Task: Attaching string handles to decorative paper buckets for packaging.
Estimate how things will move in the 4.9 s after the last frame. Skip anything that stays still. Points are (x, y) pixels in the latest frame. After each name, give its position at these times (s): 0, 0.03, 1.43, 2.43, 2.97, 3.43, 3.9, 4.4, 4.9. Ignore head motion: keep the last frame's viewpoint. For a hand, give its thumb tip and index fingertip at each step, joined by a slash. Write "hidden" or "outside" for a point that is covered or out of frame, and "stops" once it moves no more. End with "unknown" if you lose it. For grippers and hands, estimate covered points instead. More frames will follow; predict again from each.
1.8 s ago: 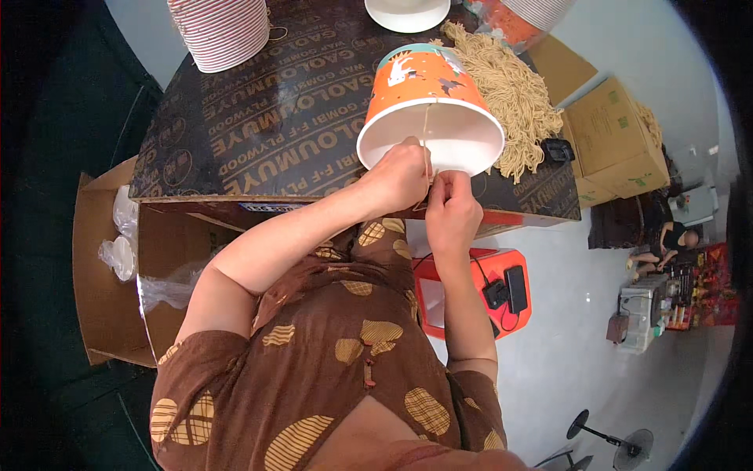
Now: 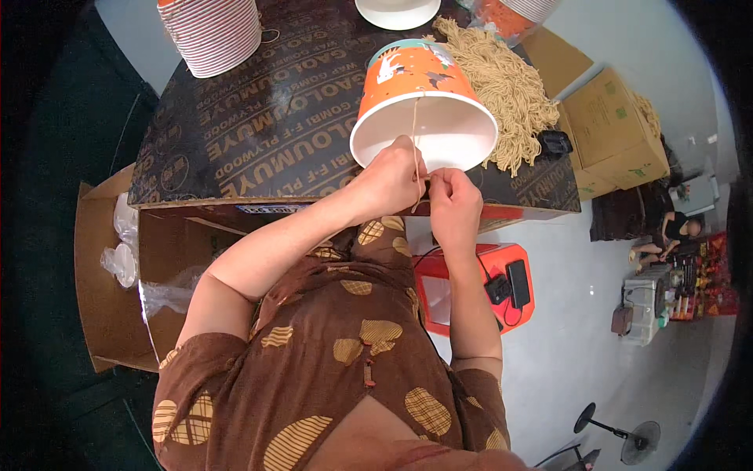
orange Halloween paper bucket: (422, 104) (422, 104) (416, 105) (400, 113) (352, 139) (91, 74) hidden hidden hidden
tan string handle: (415, 139) (415, 139) (406, 119) (365, 212) hidden hidden hidden hidden hidden
left hand: (420, 179)/(417, 173) (421, 180)/(417, 173) (411, 160)/(407, 162) (303, 156)/(290, 104) (305, 173)/(290, 84) unknown
right hand: (435, 176)/(433, 177) (435, 175)/(433, 177) (431, 192)/(428, 185) (450, 167)/(459, 148) (423, 182)/(450, 142) (473, 152)/(474, 137) (465, 150)/(459, 145) (461, 153)/(458, 146) (461, 155)/(458, 149)

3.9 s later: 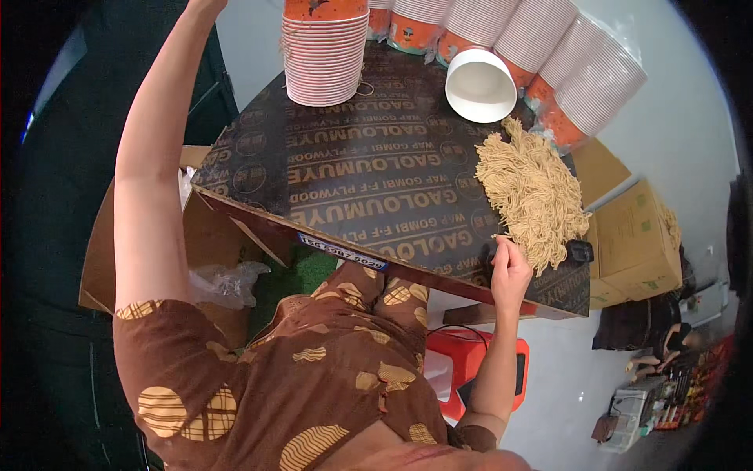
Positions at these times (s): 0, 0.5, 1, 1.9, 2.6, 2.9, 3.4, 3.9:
left hand: outside outside outside outside (450, 48)/(449, 42) (463, 61)/(464, 58) stops

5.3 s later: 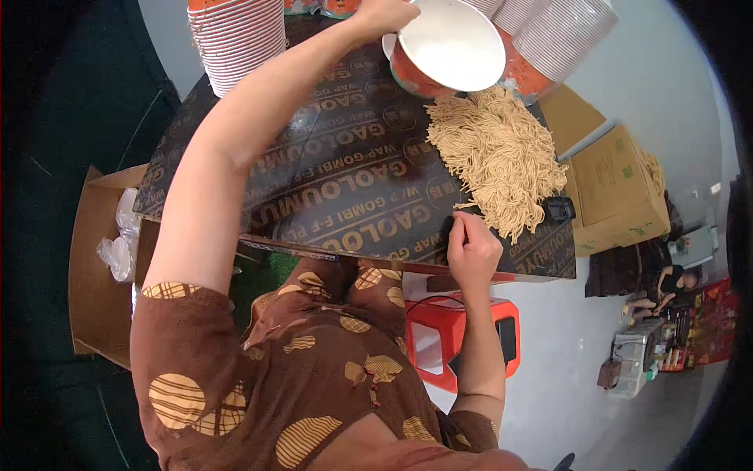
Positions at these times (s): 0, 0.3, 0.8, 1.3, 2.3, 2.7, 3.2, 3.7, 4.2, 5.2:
orange Halloween paper bucket: (447, 47) (404, 79) (339, 115) (341, 119) (341, 119) (341, 119) (341, 119) (341, 119) (341, 119) (366, 142)
tan string handle: hidden hidden hidden hidden (468, 240) (414, 266) (401, 293) (430, 277) (433, 271) (427, 221)
left hand: (407, 11)/(401, 16) (360, 33)/(352, 43) (294, 67)/(299, 83) (251, 73)/(246, 118) (279, 152)/(274, 191) (393, 268)/(406, 293) (376, 253)/(382, 259) (386, 273)/(371, 281) (383, 266)/(359, 280) (360, 170)/(356, 167)
right hand: (460, 220)/(459, 216) (465, 222)/(463, 218) (514, 215)/(506, 217) (518, 182)/(516, 175) (471, 244)/(474, 244) (418, 271)/(422, 268) (405, 298)/(408, 297) (399, 288)/(392, 264) (381, 279)/(383, 279) (424, 228)/(427, 238)

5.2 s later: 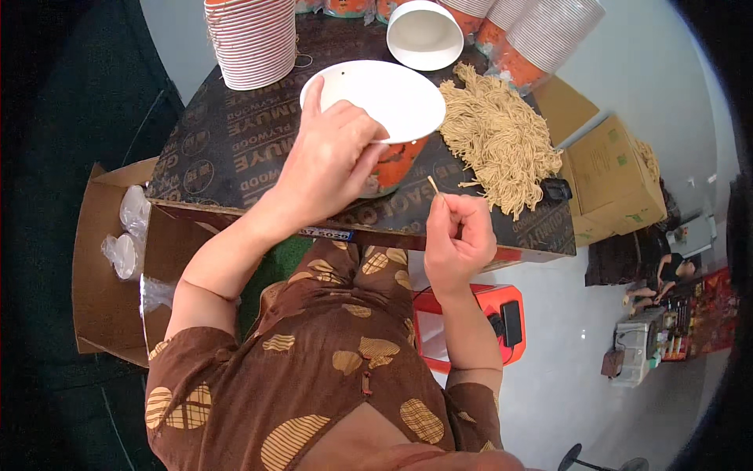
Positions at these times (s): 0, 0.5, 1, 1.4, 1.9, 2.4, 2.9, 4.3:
orange Halloween paper bucket: (379, 122) (385, 132) (390, 133) (410, 130) (392, 152) (386, 156) (396, 157) (399, 131)
tan string handle: (438, 191) (432, 182) (429, 185) (429, 202) (452, 224) (451, 227) (479, 244) (417, 207)
left hand: (375, 146)/(373, 141) (384, 170)/(386, 165) (391, 185)/(392, 178) (388, 211)/(389, 207) (379, 223)/(389, 210) (390, 219)/(396, 212) (396, 215)/(401, 205) (409, 182)/(403, 192)
right hand: (435, 198)/(439, 207) (430, 190)/(436, 195) (425, 185)/(431, 191) (432, 202)/(428, 211) (413, 216)/(411, 230) (413, 221)/(409, 238) (423, 230)/(430, 216) (421, 213)/(428, 211)

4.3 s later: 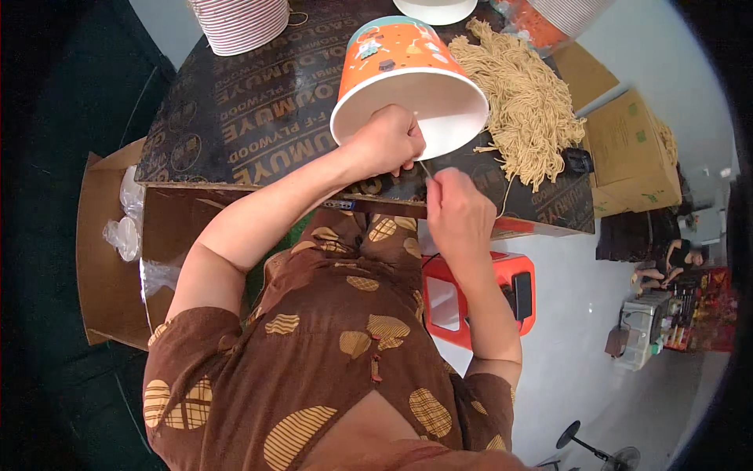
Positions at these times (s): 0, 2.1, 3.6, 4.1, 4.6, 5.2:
orange Halloween paper bucket: (407, 89) (408, 87) (391, 84) stops
tan string handle: (428, 173) (403, 189) (404, 180) (402, 188) stops
left hand: (419, 145)/(412, 157) (422, 148)/(417, 154) (408, 150)/(411, 146) (410, 151)/(408, 142) (405, 155)/(407, 142) (412, 154)/(407, 140)
right hand: (432, 181)/(440, 179) (435, 153)/(435, 150) (427, 153)/(427, 141) (425, 154)/(430, 131) (427, 153)/(426, 134) (423, 155)/(422, 138)

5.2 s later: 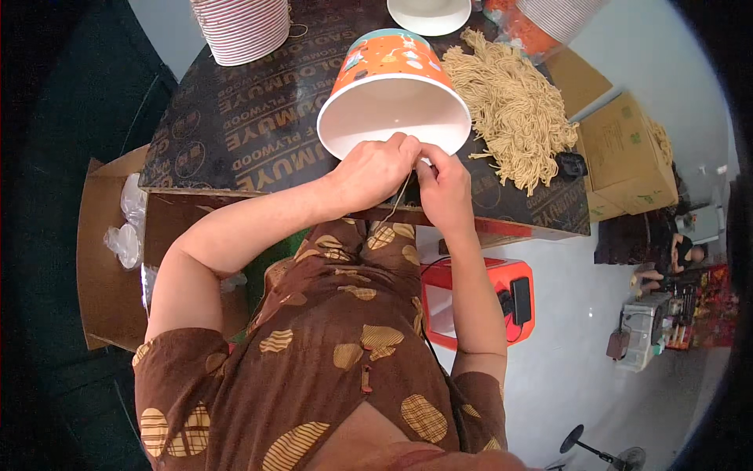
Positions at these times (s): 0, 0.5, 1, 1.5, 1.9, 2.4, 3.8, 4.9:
orange Halloween paper bucket: (393, 94) (395, 97) (393, 100) (394, 100) (407, 98) (411, 98) (417, 97) (408, 96)
tan string handle: (401, 194) (400, 195) (401, 191) (401, 192) (403, 190) (408, 192) (416, 200) (420, 168)
left hand: (409, 162)/(404, 149) (405, 160)/(402, 150) (403, 147)/(399, 147) (403, 139)/(395, 143) (406, 147)/(397, 152) (416, 152)/(408, 160) (413, 165)/(414, 164) (409, 154)/(408, 163)
right hand: (420, 163)/(419, 147) (420, 164)/(424, 163) (419, 179)/(421, 177) (425, 188)/(426, 180) (431, 184)/(431, 175) (430, 185)/(430, 175) (430, 180)/(436, 177) (422, 169)/(430, 161)

